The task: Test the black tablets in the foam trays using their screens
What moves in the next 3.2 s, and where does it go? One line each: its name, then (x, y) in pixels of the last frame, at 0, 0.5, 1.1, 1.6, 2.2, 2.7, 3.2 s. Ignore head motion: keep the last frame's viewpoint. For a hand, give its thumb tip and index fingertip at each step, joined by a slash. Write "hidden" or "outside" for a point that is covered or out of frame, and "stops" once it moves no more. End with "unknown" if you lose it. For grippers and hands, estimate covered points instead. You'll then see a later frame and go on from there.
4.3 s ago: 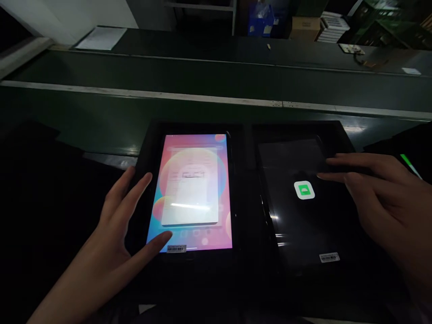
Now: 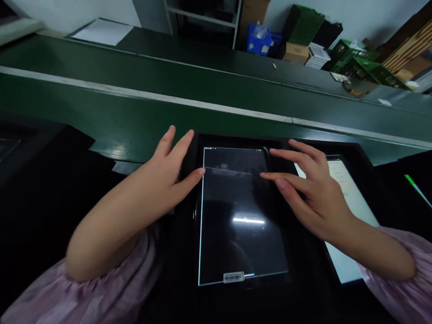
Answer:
right hand: (277, 180)/(258, 176) (277, 181)/(260, 175) (277, 182)/(259, 177) (273, 181)/(256, 175) (265, 173)/(249, 165) stops

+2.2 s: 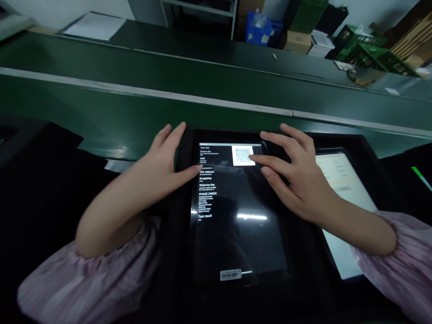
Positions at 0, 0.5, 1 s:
left hand: (201, 162)/(180, 121) (198, 152)/(170, 116) (193, 150)/(168, 117)

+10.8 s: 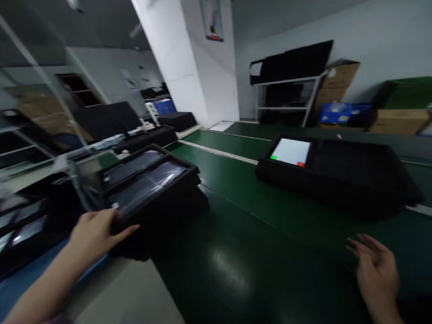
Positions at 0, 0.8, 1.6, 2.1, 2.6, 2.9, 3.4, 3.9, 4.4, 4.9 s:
black foam tray holding two tablets: hidden (247, 281) (271, 279) (270, 276) (274, 277) (279, 264) (280, 258) stops
right hand: (352, 239)/(358, 237) (356, 317)/(365, 288) (337, 319)/(344, 304) (326, 276)/(334, 268) outside outside/(392, 318) outside outside outside outside

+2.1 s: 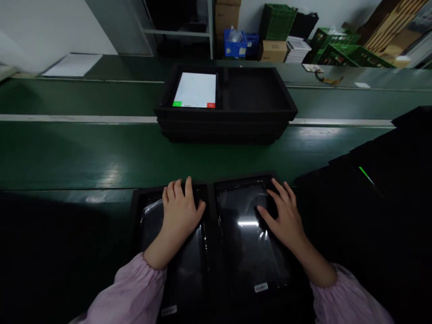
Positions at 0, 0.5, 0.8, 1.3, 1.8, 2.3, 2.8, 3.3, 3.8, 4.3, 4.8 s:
black foam tray holding two tablets: (213, 245) (215, 249) (217, 232) (216, 226) stops
left hand: (198, 198)/(189, 178) (112, 274)/(101, 245) (130, 251)/(118, 223) (153, 254)/(117, 226) (143, 271)/(123, 239) (161, 280)/(133, 234) (155, 270)/(120, 229) (171, 269)/(133, 229) (136, 271)/(114, 230) (162, 263)/(127, 224) (150, 251)/(120, 224)
right hand: (256, 205)/(260, 192) (295, 229)/(292, 214) (292, 216)/(291, 203) (277, 275)/(262, 272) (288, 258)/(272, 244) (287, 270)/(274, 269) (288, 266)/(272, 265) stops

